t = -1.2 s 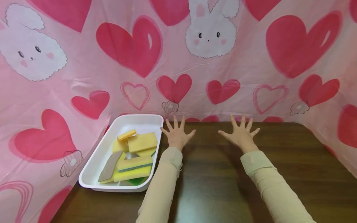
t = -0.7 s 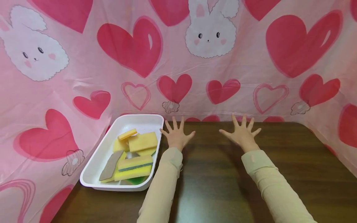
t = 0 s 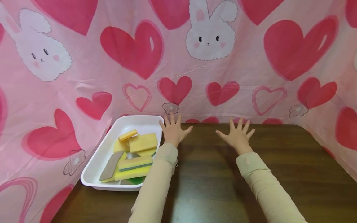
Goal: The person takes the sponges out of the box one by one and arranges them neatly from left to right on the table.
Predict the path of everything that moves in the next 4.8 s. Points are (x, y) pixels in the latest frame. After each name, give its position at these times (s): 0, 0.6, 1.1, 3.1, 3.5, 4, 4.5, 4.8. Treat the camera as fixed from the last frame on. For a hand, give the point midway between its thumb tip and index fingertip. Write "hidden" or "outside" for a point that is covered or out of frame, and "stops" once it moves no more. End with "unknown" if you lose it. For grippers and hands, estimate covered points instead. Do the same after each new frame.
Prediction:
white plastic tray: (126, 152) (126, 152) (126, 152) (140, 154) (147, 154) (152, 152) (155, 152) (159, 153)
left hand: (186, 119) (136, 108) (100, 124) (108, 154) (116, 155) (121, 153) (125, 152) (129, 151)
right hand: (225, 125) (199, 132) (176, 142) (169, 153) (175, 152) (180, 152) (184, 153) (188, 154)

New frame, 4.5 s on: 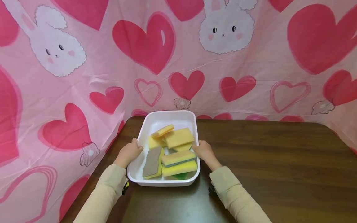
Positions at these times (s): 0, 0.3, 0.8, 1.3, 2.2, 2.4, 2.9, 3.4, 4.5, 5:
white plastic tray: (166, 148) (170, 149) (176, 150) (185, 153) (200, 159) (203, 159) (210, 156) (215, 155) (218, 157) (218, 157)
left hand: (137, 147) (141, 146) (146, 147) (154, 150) (167, 154) (170, 154) (177, 153) (181, 152) stops
right hand: (195, 149) (199, 151) (205, 153) (215, 156) (230, 161) (233, 161) (241, 157) (246, 156) (250, 159) (249, 159)

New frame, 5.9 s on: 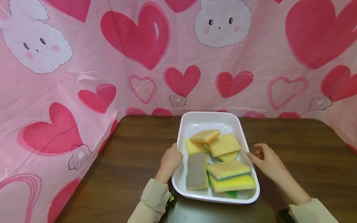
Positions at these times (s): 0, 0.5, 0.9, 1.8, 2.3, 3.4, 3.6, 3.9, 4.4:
pale yellow sponge with blue pad: (228, 170) (228, 170) (228, 170) (227, 170) (225, 168) (222, 162) stops
right hand: (252, 152) (241, 171) (238, 174) (236, 173) (235, 169) (233, 160) stops

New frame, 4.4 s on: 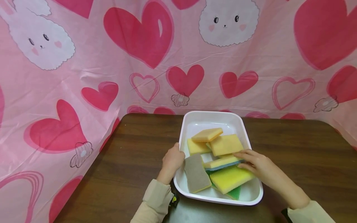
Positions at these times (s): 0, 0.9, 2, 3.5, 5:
pale yellow sponge with blue pad: (224, 163) (226, 150) (248, 119) (253, 131) (256, 133)
right hand: (237, 162) (243, 151) (265, 131) (268, 140) (269, 145)

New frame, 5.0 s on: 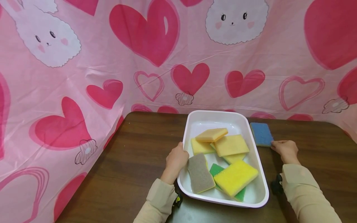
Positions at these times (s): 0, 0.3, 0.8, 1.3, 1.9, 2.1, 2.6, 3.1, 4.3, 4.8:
bright yellow sponge: (236, 178) (236, 178) (236, 178) (236, 178) (236, 178) (236, 178) (236, 178) (234, 178) (229, 177) (229, 172)
right hand: (275, 146) (275, 146) (276, 145) (281, 138) (266, 140) (258, 150) (245, 161) (240, 169) (232, 167) (236, 161)

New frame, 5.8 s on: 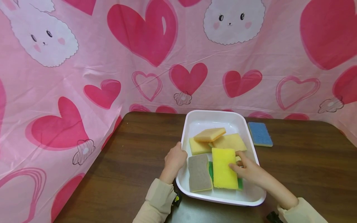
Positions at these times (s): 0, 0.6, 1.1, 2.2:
bright yellow sponge: (225, 168) (230, 162) (234, 159) (259, 142)
right hand: (232, 163) (235, 153) (240, 150) (270, 137)

